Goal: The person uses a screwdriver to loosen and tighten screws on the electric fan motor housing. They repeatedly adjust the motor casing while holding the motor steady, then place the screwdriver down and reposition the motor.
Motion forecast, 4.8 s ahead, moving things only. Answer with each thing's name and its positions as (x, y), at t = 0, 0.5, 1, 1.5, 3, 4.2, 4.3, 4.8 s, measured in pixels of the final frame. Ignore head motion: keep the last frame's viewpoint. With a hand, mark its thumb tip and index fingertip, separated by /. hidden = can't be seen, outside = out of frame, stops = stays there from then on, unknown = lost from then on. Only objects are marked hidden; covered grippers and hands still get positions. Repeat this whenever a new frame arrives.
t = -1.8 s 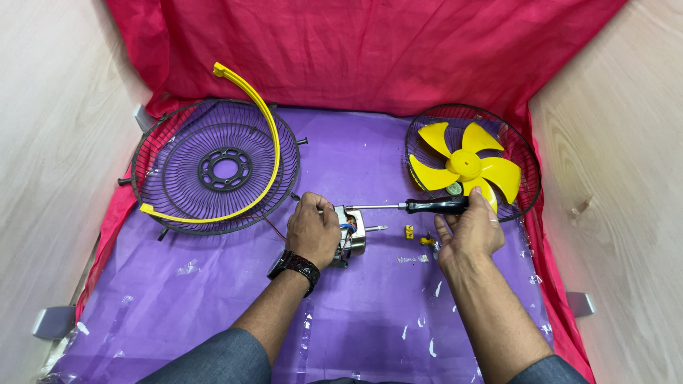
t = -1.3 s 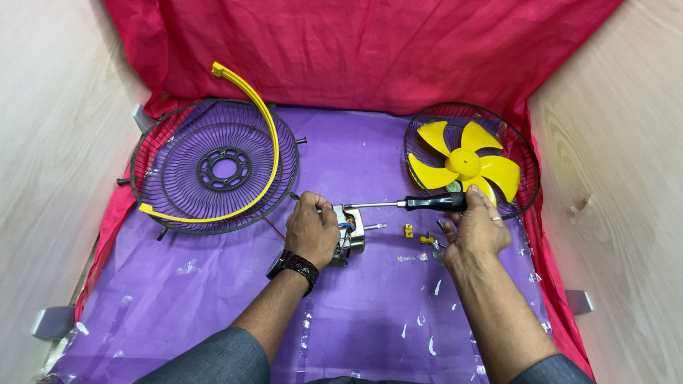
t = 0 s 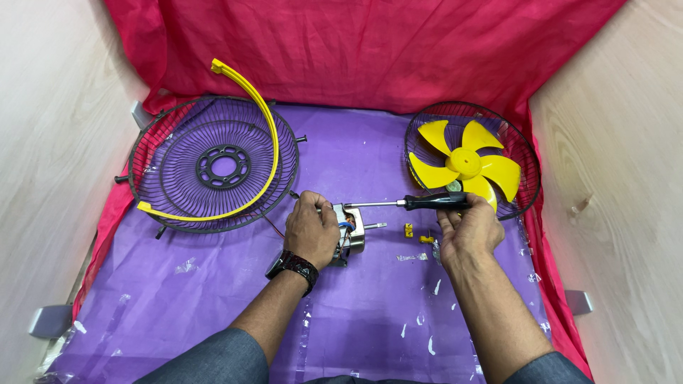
right hand: (472, 196)/(467, 195) (476, 188)/(468, 192) (467, 189)/(468, 195) (465, 194)/(469, 195) (474, 195)/(468, 198) (473, 186)/(471, 186) (469, 179)/(472, 176) (474, 191)/(470, 188)

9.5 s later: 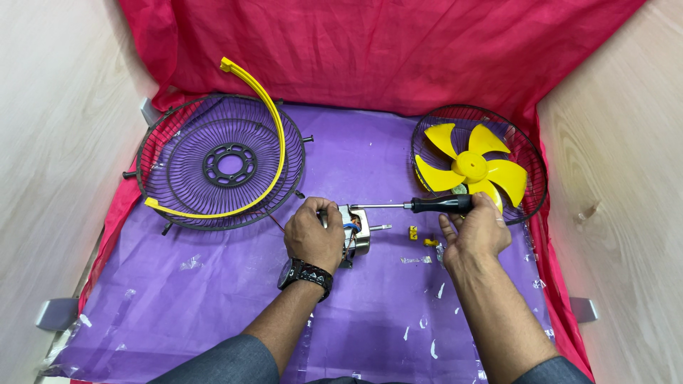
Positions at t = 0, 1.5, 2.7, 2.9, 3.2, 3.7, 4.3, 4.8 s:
right hand: (479, 195)/(475, 192) (469, 191)/(474, 192) (473, 196)/(474, 191) (468, 188)/(473, 185) (469, 189)/(477, 188) (473, 181)/(478, 183) (481, 189)/(477, 185) (471, 192)/(467, 190)

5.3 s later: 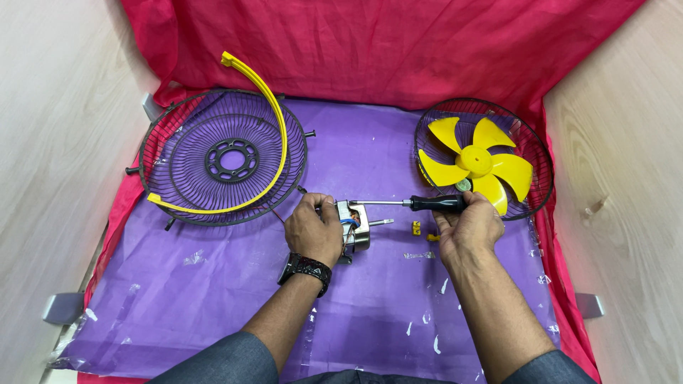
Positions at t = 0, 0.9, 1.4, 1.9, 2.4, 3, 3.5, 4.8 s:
black-handled screwdriver: (426, 203) (441, 222) (398, 253) (401, 250) (398, 246) (398, 244) (401, 245) (405, 234)
left hand: (328, 199)/(327, 205) (326, 198)/(325, 210) (329, 194)/(326, 208) (334, 196)/(329, 212) (334, 213)/(332, 212) (335, 211)/(332, 211) (337, 209)/(335, 210) (337, 196)/(332, 205)
right hand: (469, 193)/(466, 192) (462, 180)/(461, 181) (354, 206)/(358, 213) (355, 203)/(360, 211) (355, 205)/(364, 218) (357, 205)/(365, 217) stops

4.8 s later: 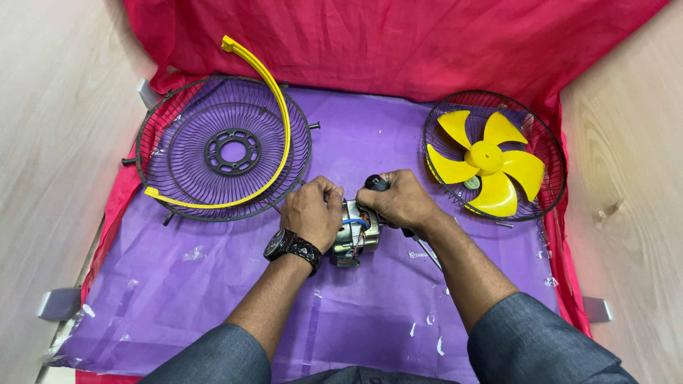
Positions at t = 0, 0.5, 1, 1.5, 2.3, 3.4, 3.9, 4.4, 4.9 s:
left hand: (339, 190)/(333, 200) (340, 205)/(336, 205) (340, 191)/(335, 199) (342, 203)/(339, 201) (341, 192)/(335, 200) (342, 203)/(338, 199) (337, 200)/(334, 201) (342, 203)/(336, 207) (342, 204)/(336, 206)

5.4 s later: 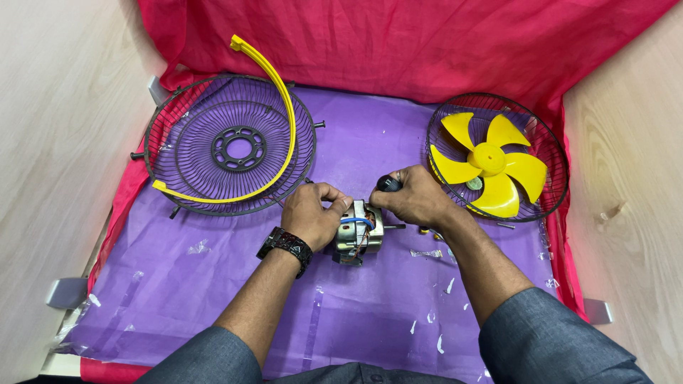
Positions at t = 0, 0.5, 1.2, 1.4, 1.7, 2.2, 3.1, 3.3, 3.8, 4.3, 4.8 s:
black-handled screwdriver: (416, 222) (423, 226) (428, 225) (426, 225) (428, 220) (427, 219) (415, 215) (417, 216) (424, 234) (425, 234) (425, 228)
long thin metal screw: (367, 203) (370, 204) (372, 205) (373, 204) (375, 191) (374, 184) (366, 180) (362, 174) (328, 167) (336, 168) (339, 176)
left hand: (349, 201)/(343, 204) (348, 202)/(342, 205) (349, 202)/(343, 205) (349, 201)/(343, 205) (348, 200)/(342, 204) (339, 175)/(337, 177) (364, 184)/(368, 190) (356, 173)/(362, 188) (321, 162)/(330, 185) (330, 169)/(338, 185) (340, 168)/(339, 175)
right hand: (376, 201)/(382, 208) (379, 200)/(384, 209) (381, 203)/(384, 205) (382, 201)/(383, 203) (389, 190)/(390, 193) (383, 182)/(389, 187) (371, 176)/(374, 179) (373, 174)/(372, 178) (369, 201)/(374, 204) (369, 198)/(379, 204) (372, 185)/(376, 190)

